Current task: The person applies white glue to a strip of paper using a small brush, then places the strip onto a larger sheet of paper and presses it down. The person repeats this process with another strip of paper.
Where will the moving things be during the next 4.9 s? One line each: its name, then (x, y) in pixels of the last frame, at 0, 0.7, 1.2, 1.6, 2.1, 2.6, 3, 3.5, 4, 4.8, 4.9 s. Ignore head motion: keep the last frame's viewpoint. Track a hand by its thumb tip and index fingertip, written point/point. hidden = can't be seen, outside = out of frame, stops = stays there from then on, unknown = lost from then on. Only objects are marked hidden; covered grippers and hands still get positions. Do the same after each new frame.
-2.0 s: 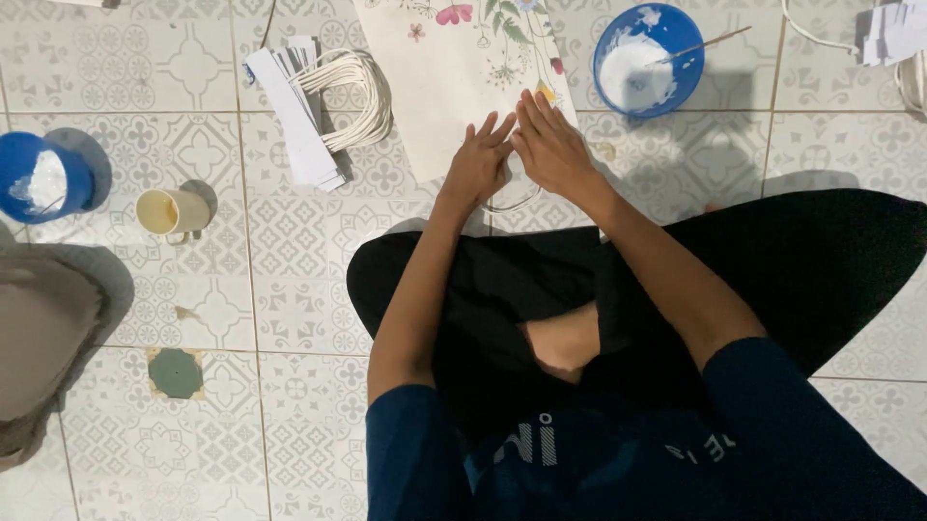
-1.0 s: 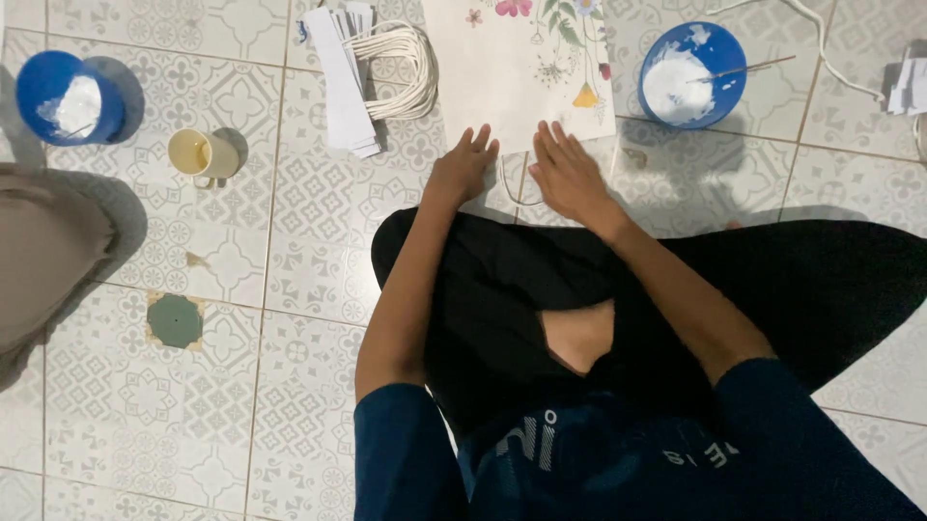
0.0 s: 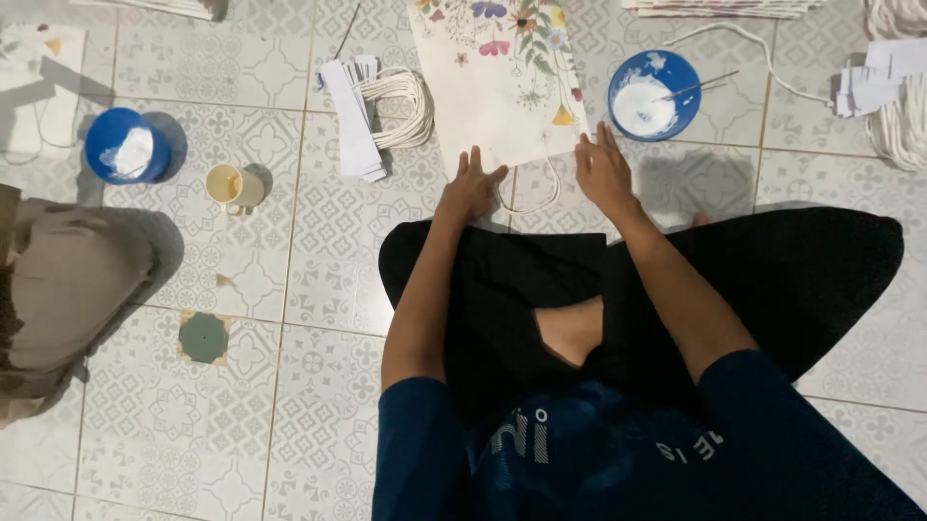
floral paper bag with rope handles: (497, 69) (498, 61) (432, 133) (542, 168) (508, 66) outside outside outside outside stops
floral paper bag without handles: (720, 6) (720, 6) (720, 6) (720, 6) (720, 6) (720, 6) (720, 6) (720, 6) (720, 6) outside outside
left hand: (491, 194)/(505, 166) (457, 175)/(459, 140) (366, 273)/(365, 276) (386, 264)/(376, 249) (421, 218)/(383, 196) (355, 14)/outside outside outside outside outside outside
right hand: (578, 146)/(582, 134) (553, 115)/(557, 109) (678, 177)/(766, 109) (730, 241)/(756, 219) (654, 151)/(666, 125) outside outside outside outside outside outside

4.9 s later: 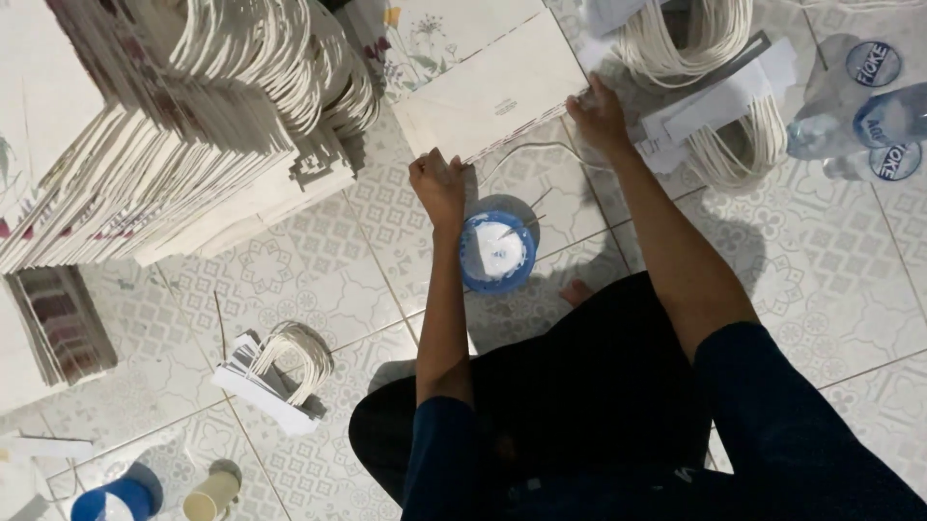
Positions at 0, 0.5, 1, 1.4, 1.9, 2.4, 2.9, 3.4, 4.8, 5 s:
floral paper bag without handles: (466, 62) (467, 73) (487, 247) (432, 282) (405, 317) (345, 261) stops
white paper strip with rope handle: (264, 401) (264, 401) (264, 401) (264, 401) (264, 401) (264, 401) (231, 392) (204, 396) (251, 329) (308, 329)
white paper strip with rope handle: hidden hidden hidden hidden hidden hidden hidden hidden (281, 317) (334, 315)
left hand: (458, 161)/(439, 147) (431, 174)/(420, 169) (362, 308)/(356, 289) (363, 440)/(384, 369) (366, 350)/(318, 346) (329, 355)/(313, 353) (288, 401)/(271, 402) (238, 428)/(234, 426) (278, 371)/(260, 367) (320, 370)/(305, 362)
right hand: (569, 102)/(590, 77) (572, 105)/(586, 109) (571, 160)/(568, 143) (526, 312)/(536, 284) (461, 353)/(477, 352) (425, 350)/(435, 349) (317, 345)/(313, 340) (286, 333)/(278, 327) (338, 280)/(338, 286) (374, 291)/(377, 297)

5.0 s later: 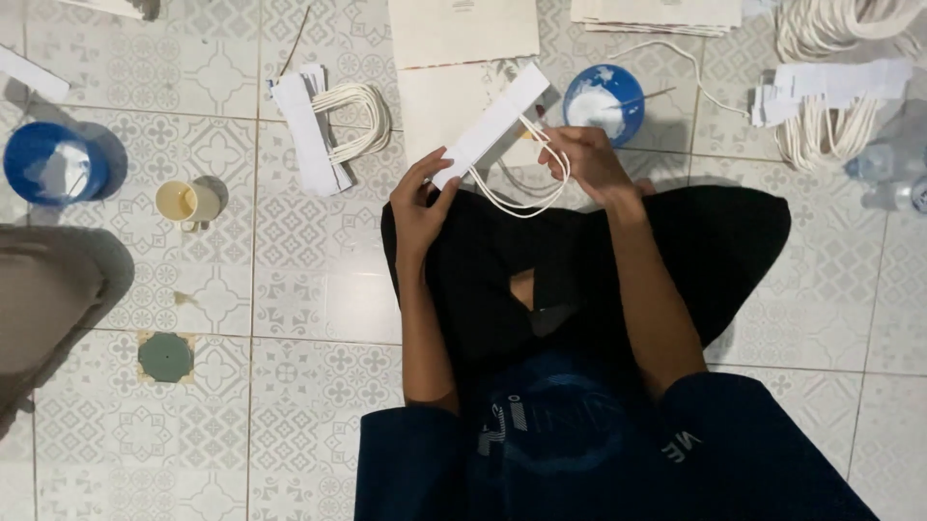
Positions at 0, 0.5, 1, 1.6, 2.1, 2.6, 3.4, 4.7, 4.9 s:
white paper strip with rope handle: (491, 126) (581, 129) (560, 116) (502, 116) (495, 112) (503, 121) (496, 96) (611, 157) (613, 158)
white paper strip with rope handle: (492, 129) (783, 309) (806, 342) (559, 160) (571, 137) (630, 127) stops
thin glue brush stick: (640, 98) (640, 98) (640, 98) (640, 98) (640, 98) (683, 126) (693, 130) (649, 152) (643, 151)
left hand: (459, 176)/(451, 159) (545, 202)/(509, 172) (532, 186)/(518, 162) (483, 154)/(468, 140) (472, 149)/(470, 154) (487, 149)/(481, 143) (478, 115)/(474, 128) (595, 187)/(597, 168) (598, 189)/(601, 173)
right hand: (549, 130)/(539, 138) (626, 183)/(612, 166) (606, 183)/(610, 166) (574, 188)/(577, 178) (723, 134)/(731, 131) (699, 128)/(694, 125) (705, 121)/(719, 116) (692, 143)/(710, 132) (679, 148)/(697, 137)

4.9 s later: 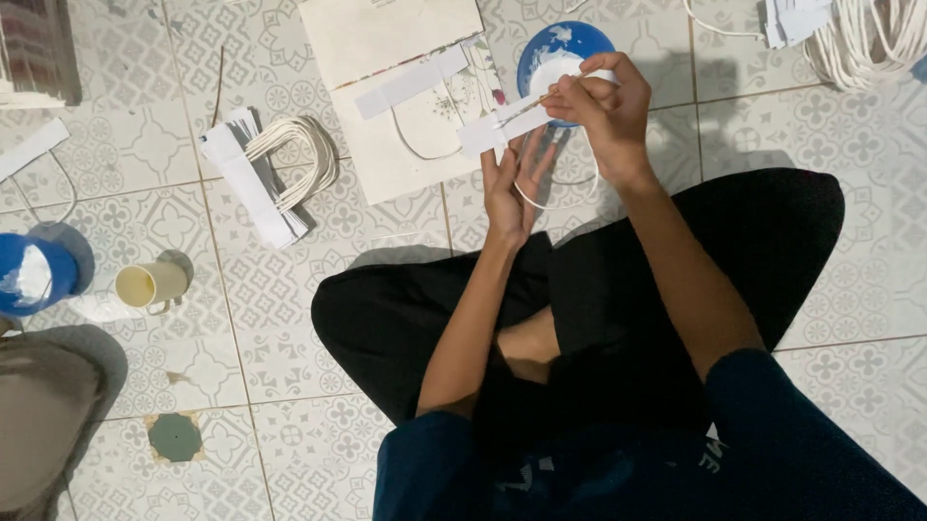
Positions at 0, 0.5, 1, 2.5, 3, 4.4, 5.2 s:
white paper strip with rope handle: (527, 114) (527, 116) (525, 117) (503, 105) (432, 96) (513, 103) (513, 100)
thin glue brush stick: (542, 100) (538, 104) (543, 103) (598, 72) (613, 68) (562, 83) (568, 79)
left hand: (510, 152)/(511, 135) (511, 152)/(507, 122) (512, 154)/(504, 122) (481, 152)/(462, 123) (410, 149)/(407, 126) (489, 141)/(490, 120) (488, 141)/(490, 119)
right hand: (564, 86)/(581, 69) (555, 95)/(570, 78) (562, 93)/(578, 76) (632, 56)/(657, 25) (616, 58)/(624, 47) (577, 74)/(590, 61) (582, 73)/(596, 57)

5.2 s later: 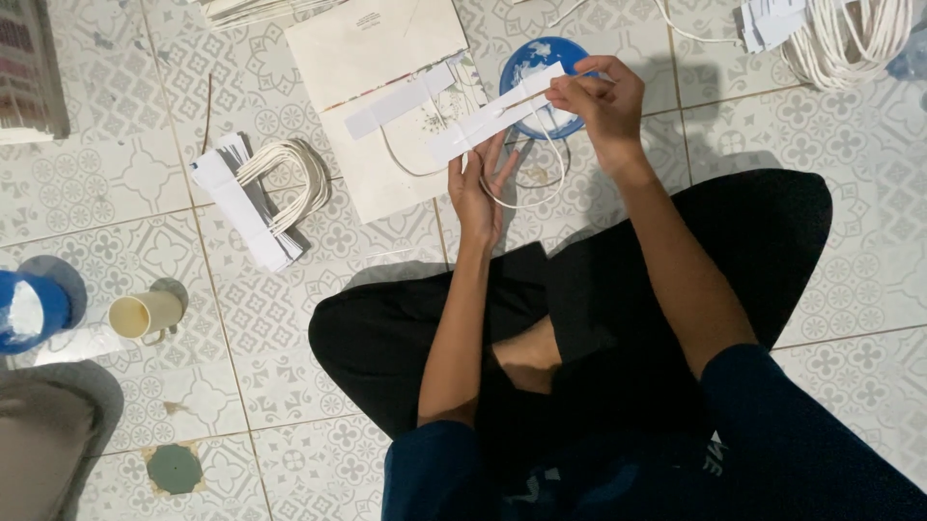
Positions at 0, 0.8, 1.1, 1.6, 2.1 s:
thin glue brush stick: (546, 91) (562, 85) (565, 85) (571, 82) (580, 79)
right hand: (561, 84)/(573, 68) (572, 79)/(587, 63) (577, 77)/(591, 60) (583, 75)/(598, 51) (590, 74)/(607, 48)

